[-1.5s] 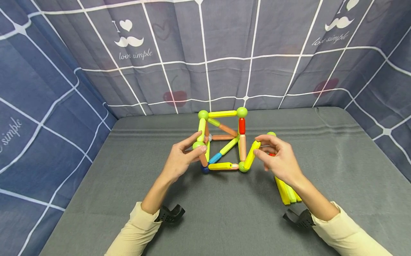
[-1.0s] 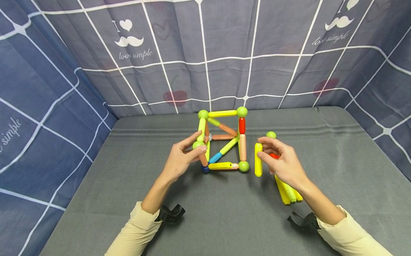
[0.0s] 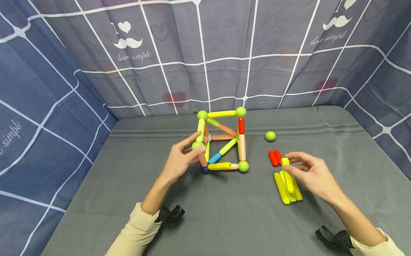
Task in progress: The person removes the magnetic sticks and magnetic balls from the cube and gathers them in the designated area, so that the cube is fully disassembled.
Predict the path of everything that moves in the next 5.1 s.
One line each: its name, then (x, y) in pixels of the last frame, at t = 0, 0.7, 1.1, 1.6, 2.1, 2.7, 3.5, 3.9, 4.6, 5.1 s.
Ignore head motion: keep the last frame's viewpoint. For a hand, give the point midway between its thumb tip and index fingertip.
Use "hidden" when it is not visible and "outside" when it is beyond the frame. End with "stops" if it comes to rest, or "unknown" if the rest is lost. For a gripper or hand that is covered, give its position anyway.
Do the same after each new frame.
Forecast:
long yellow magnetic stick: (288, 175) (300, 184) stops
long yellow magnetic stick: (220, 166) (220, 166) (220, 166) (220, 166) (220, 166) (220, 166) (228, 162) (244, 167) (276, 175) (302, 182)
right hand: (284, 164) (296, 175) (296, 173) (292, 164) (230, 163) (224, 166) (235, 160) (248, 159) (279, 159) (299, 162)

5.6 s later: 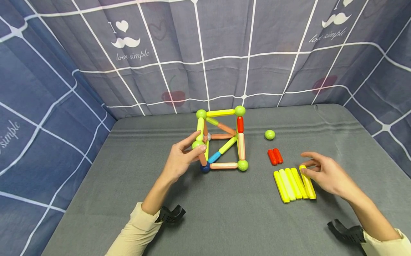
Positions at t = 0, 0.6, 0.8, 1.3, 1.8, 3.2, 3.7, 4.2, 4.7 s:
right hand: (301, 164) (302, 170) (303, 172) (302, 173) (283, 154) (244, 126) stops

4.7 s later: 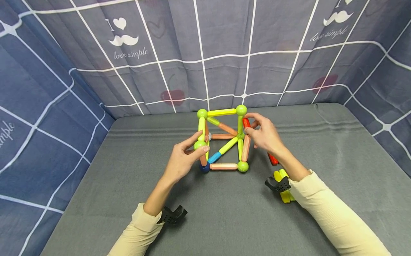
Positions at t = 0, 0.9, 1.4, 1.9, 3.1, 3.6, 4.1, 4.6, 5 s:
short red magnetic stick: (247, 124) (270, 131) (286, 150) (284, 154) stops
long peach magnetic stick: (246, 148) (246, 148) (246, 148) (246, 148) (248, 149) (245, 147) (244, 147) (247, 149) (267, 159)
right hand: (245, 123) (268, 131) (283, 151) (282, 154) (248, 148) (242, 145) (242, 143) (246, 145) (265, 151)

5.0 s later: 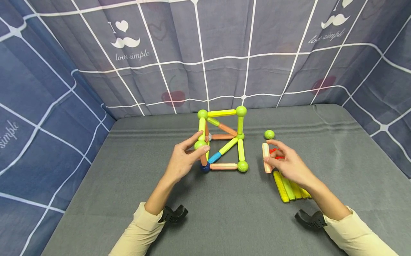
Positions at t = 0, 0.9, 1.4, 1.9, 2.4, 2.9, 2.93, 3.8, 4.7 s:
long peach magnetic stick: (266, 158) (314, 178) (313, 181) (314, 181) (311, 174) stops
magnetic stick-and-ball cube frame: (222, 140) (222, 140) (222, 140) (222, 141) (223, 147) (223, 146) (223, 146) (219, 149) (219, 155)
green magnetic ball: (200, 146) (200, 146) (200, 146) (201, 147) (210, 161) (210, 158) (210, 158) (221, 163) (245, 159)
short red magnetic stick: hidden hidden hidden hidden hidden hidden hidden (211, 161) (231, 165)
long peach magnetic stick: (204, 160) (204, 160) (204, 160) (204, 160) (212, 173) (211, 171) (211, 171) (220, 176) (242, 172)
left hand: (204, 139) (203, 139) (203, 139) (205, 141) (208, 144) (202, 132) (202, 131) (194, 133) (204, 157)
right hand: (264, 152) (309, 171) (308, 173) (307, 168) (271, 175) (250, 172) (249, 173) (246, 159) (239, 144)

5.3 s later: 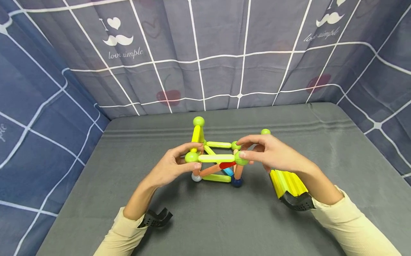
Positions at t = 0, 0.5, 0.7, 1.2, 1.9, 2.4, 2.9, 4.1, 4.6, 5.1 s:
green magnetic ball: (241, 158) (241, 156) (244, 152) (252, 151) (296, 144) (295, 150) (292, 154) (291, 156) (290, 151) (286, 135)
short red magnetic stick: (227, 165) (227, 162) (228, 158) (235, 154) (283, 144) (286, 148) (284, 150) stops
right hand: (237, 153) (232, 163) (234, 159) (242, 156) (290, 144) (290, 150) (286, 154) (286, 157) (284, 152) (283, 135)

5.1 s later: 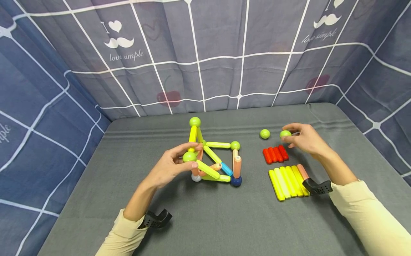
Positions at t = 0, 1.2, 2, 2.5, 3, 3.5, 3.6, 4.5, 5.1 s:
green magnetic ball: (285, 135) (275, 134) stops
long peach magnetic stick: (237, 167) (237, 167) (236, 166) (235, 166) (239, 165) (260, 170) (269, 169) (317, 176) (313, 179)
right hand: (282, 135) (275, 129) (232, 172) (230, 174) (234, 174) (256, 167) (265, 166) (314, 170) (313, 171)

